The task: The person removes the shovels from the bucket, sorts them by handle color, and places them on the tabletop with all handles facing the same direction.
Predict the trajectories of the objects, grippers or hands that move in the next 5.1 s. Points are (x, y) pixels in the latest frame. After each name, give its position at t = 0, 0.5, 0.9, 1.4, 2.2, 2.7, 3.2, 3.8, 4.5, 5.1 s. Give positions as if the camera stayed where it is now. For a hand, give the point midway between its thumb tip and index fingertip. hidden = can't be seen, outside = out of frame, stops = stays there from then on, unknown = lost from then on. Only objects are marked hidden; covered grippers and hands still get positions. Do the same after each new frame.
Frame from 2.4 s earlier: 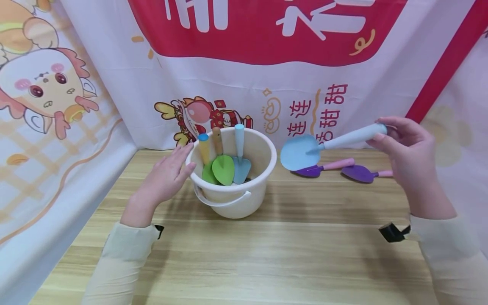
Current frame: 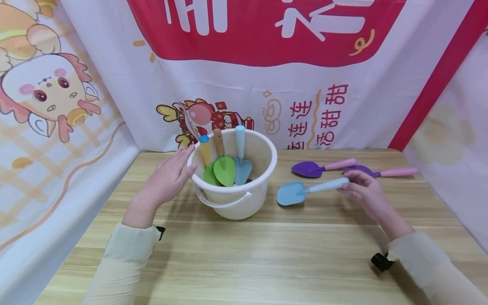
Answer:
right hand: (340, 180) (339, 182) (338, 184) (336, 188) (334, 192) (335, 192) (339, 183) (332, 171) (326, 154) (317, 134)

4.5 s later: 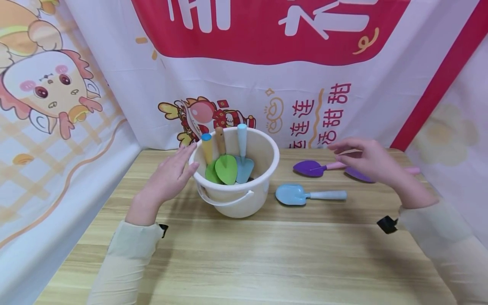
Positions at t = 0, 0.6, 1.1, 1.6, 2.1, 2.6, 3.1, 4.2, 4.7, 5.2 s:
right hand: (329, 154) (320, 133) (292, 130) (267, 126) (249, 124) (242, 127) (237, 131) (239, 135) (240, 134) (243, 128)

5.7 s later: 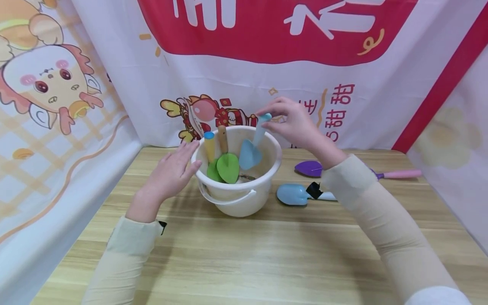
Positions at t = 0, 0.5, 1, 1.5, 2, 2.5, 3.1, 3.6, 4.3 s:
light blue pointed shovel: (255, 144) (260, 141) (268, 138) (276, 132) (297, 120) (320, 119) (339, 128) (350, 140) (360, 155)
right hand: (256, 121) (265, 119) (279, 113) (299, 104) (333, 91) (362, 90) (383, 105) (397, 119) (403, 139)

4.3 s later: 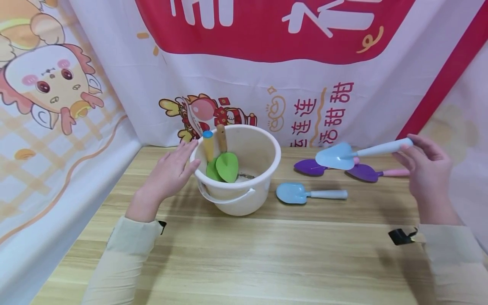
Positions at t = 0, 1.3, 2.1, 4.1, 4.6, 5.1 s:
light blue pointed shovel: (358, 154) (394, 182) (399, 197) (393, 199) stops
right hand: (400, 139) (438, 170) (436, 186) (424, 196) (430, 193) (425, 173)

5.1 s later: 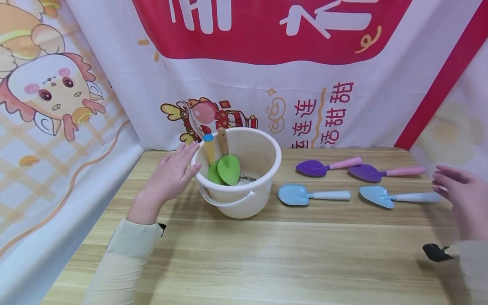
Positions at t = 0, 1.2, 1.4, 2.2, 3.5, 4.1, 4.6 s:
right hand: (428, 171) (346, 144) (329, 140) (268, 129) (224, 141) (219, 138) (218, 138)

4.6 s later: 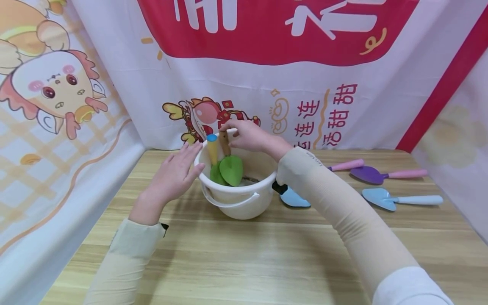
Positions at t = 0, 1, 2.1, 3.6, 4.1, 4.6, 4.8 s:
green shovel with brown wooden handle: (228, 157) (236, 158) (241, 151) (256, 136) (264, 132) (272, 132) (277, 131)
right hand: (221, 138) (227, 137) (235, 128) (266, 116) (279, 115) (295, 115) (303, 114)

